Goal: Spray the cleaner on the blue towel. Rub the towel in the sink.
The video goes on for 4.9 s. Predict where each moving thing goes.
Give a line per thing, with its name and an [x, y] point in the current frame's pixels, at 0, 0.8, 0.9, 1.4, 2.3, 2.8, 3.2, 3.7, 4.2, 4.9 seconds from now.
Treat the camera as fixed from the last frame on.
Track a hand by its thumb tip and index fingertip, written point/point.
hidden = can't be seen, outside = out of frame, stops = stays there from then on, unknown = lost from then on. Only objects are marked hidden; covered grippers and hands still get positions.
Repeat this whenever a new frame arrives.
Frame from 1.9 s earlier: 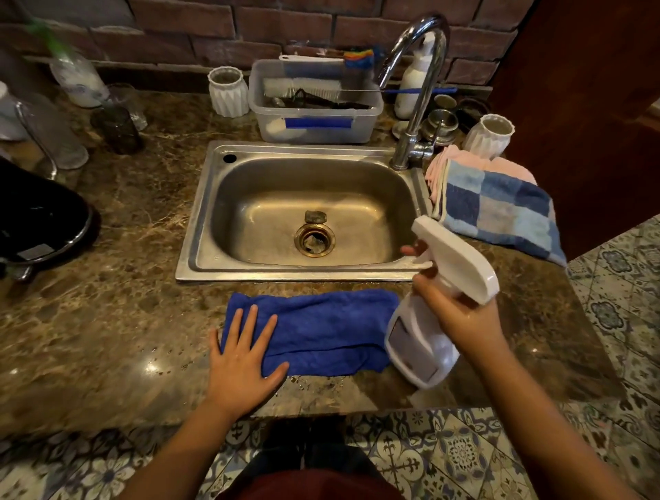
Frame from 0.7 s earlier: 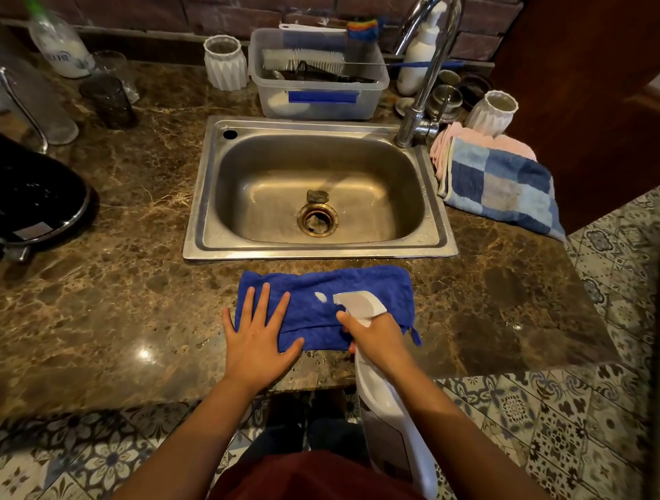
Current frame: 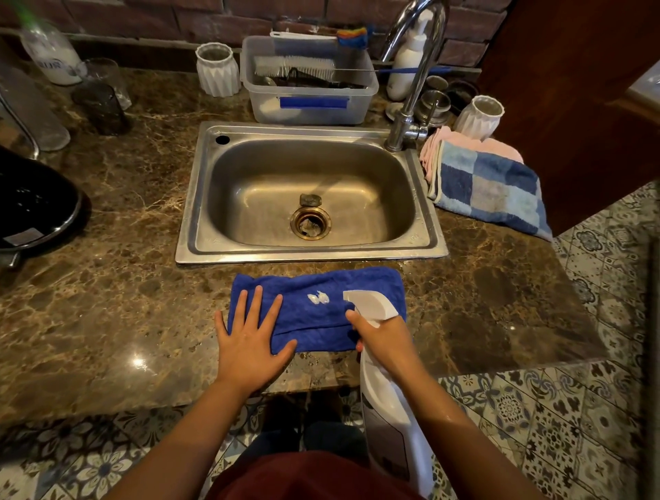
white spray bottle: [388, 397] [526, 237] [529, 237] [521, 239] stops
solid blue towel: [318, 309] [322, 309] [323, 309] [322, 309] [317, 315] [321, 193] [360, 188] [353, 160] [338, 146] [347, 146]
left hand: [298, 337]/[278, 297] [307, 334]/[278, 298] [309, 333]/[278, 298] [312, 332]/[281, 300] [284, 311]/[273, 300] [313, 187]/[336, 181] [345, 161]/[356, 166] [347, 134]/[363, 140] [332, 123]/[350, 117] [341, 124]/[359, 122]
right hand: [351, 309]/[356, 313] [542, 191]/[568, 195] [547, 192]/[571, 198] [510, 217]/[539, 208] [345, 302]/[349, 280] [308, 202]/[306, 179] [366, 149]/[356, 151] [356, 132]/[347, 134] [335, 130]/[329, 113] [351, 122]/[339, 114]

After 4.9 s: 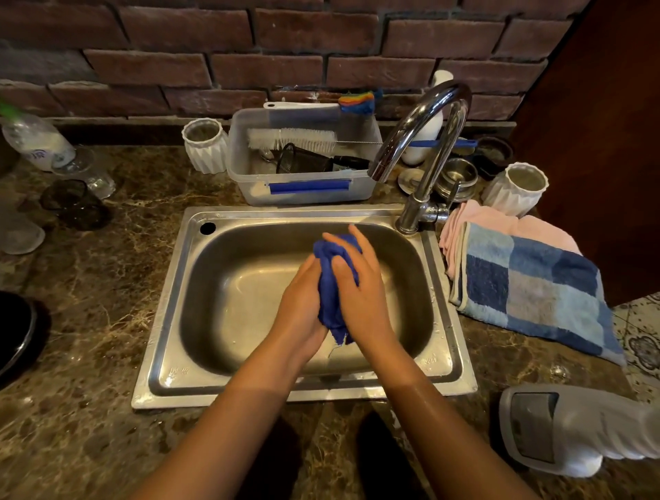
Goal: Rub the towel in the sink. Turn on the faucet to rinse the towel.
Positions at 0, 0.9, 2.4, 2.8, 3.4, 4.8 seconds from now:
solid blue towel: [333, 283] [360, 260] [358, 257] [353, 262] [335, 273] [333, 274]
left hand: [325, 254]/[348, 253] [336, 235]/[356, 232] [358, 247]/[342, 228] [354, 254]/[340, 237] [334, 262]/[325, 243] [338, 247]/[338, 247]
right hand: [338, 252]/[324, 240] [383, 226]/[372, 213] [465, 192]/[466, 180] [468, 195]/[468, 185] [338, 259]/[345, 243] [328, 253]/[324, 253]

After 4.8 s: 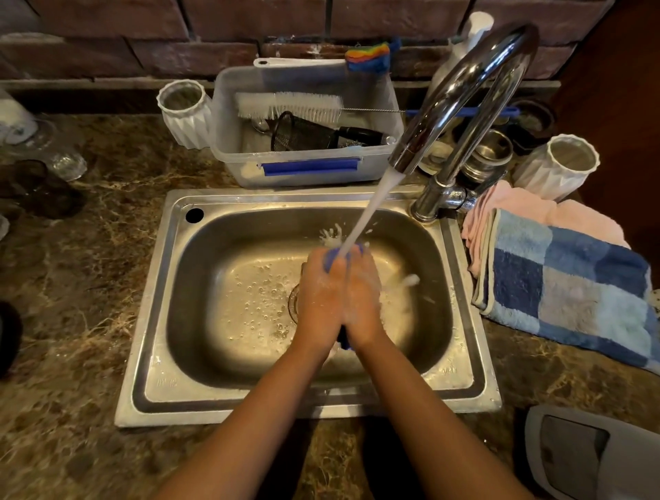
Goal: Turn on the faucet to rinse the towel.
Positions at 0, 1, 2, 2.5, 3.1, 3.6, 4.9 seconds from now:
solid blue towel: [338, 278] [338, 319] [342, 277] [325, 289] [328, 289] [336, 315] [331, 317]
left hand: [344, 248]/[345, 246] [324, 250]/[347, 261] [295, 281]/[301, 279] [325, 274]/[339, 275] [302, 269]/[330, 269] [322, 255]/[338, 262] [333, 261]/[342, 275]
right hand: [332, 252]/[327, 251] [326, 242]/[317, 259] [384, 253]/[373, 250] [341, 284]/[329, 288] [326, 271]/[339, 254] [324, 244]/[323, 255] [342, 245]/[329, 255]

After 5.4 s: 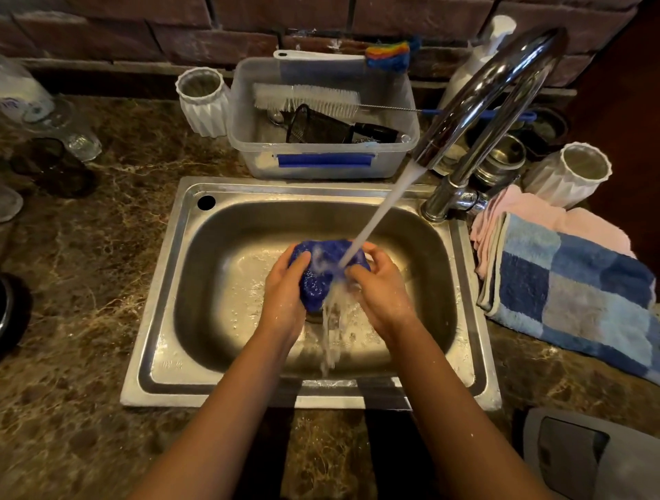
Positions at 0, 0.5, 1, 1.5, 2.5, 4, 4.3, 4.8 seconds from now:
solid blue towel: [328, 270] [346, 262] [341, 283] [341, 277] [339, 314] [344, 285] [341, 278] [346, 283]
left hand: [313, 257]/[314, 245] [341, 237]/[357, 246] [336, 244]/[353, 262] [342, 271]/[339, 251] [338, 249]/[349, 257] [341, 270]/[335, 253] [328, 260]/[329, 246] [336, 248]/[342, 253]
right hand: [344, 268]/[344, 246] [323, 253]/[342, 226] [343, 243]/[331, 251] [353, 279]/[344, 259] [338, 244]/[330, 254] [358, 246]/[347, 250] [349, 263]/[354, 231] [354, 249]/[348, 240]

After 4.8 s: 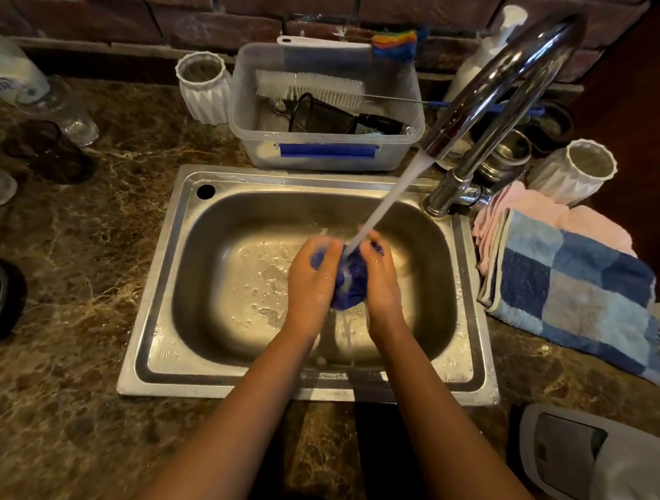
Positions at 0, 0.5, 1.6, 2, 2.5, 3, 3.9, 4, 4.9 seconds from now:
solid blue towel: [348, 276] [343, 260] [348, 271] [341, 272] [342, 257] [339, 277] [341, 280] [344, 277] [356, 266]
left hand: [338, 240]/[344, 245] [335, 239]/[342, 249] [339, 239]/[355, 247] [331, 223]/[349, 235] [345, 237]/[348, 253] [325, 248]/[325, 240] [312, 248]/[334, 261] [319, 244]/[347, 260] [358, 263]/[356, 249]
right hand: [356, 242]/[350, 232] [346, 238]/[333, 252] [341, 234]/[332, 252] [347, 264]/[345, 217] [351, 237]/[336, 243] [338, 256]/[328, 256] [354, 254]/[351, 245] [351, 261]/[347, 248] [363, 248]/[357, 249]

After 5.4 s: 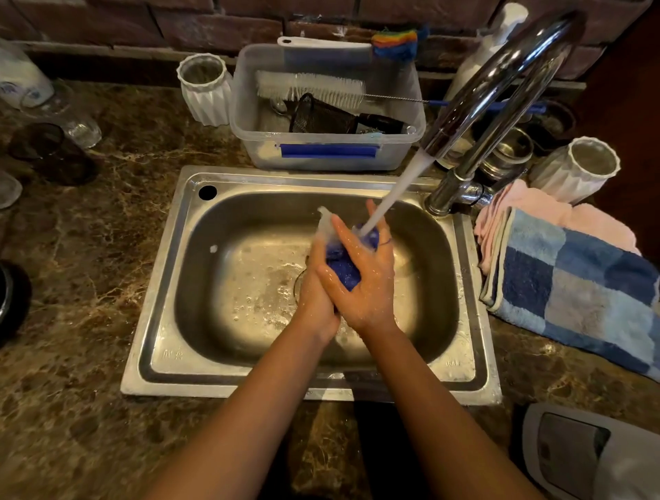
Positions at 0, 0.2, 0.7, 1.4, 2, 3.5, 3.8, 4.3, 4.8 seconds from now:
solid blue towel: [346, 263] [355, 254] [350, 275] [342, 250] [357, 265] hidden [343, 273] [347, 247] [365, 247]
left hand: [330, 236]/[363, 232] [338, 238]/[366, 241] [346, 255]/[341, 260] [355, 223]/[356, 230] [370, 254]/[374, 248] [363, 224]/[367, 233] [335, 230]/[345, 241] [337, 223]/[371, 226] [338, 238]/[355, 249]
right hand: [318, 258]/[330, 223] [334, 240]/[329, 235] [352, 240]/[342, 239] [354, 232]/[328, 233] [358, 238]/[341, 239] [358, 235]/[341, 235] [354, 233]/[341, 246] [311, 252]/[335, 209] [349, 232]/[346, 238]

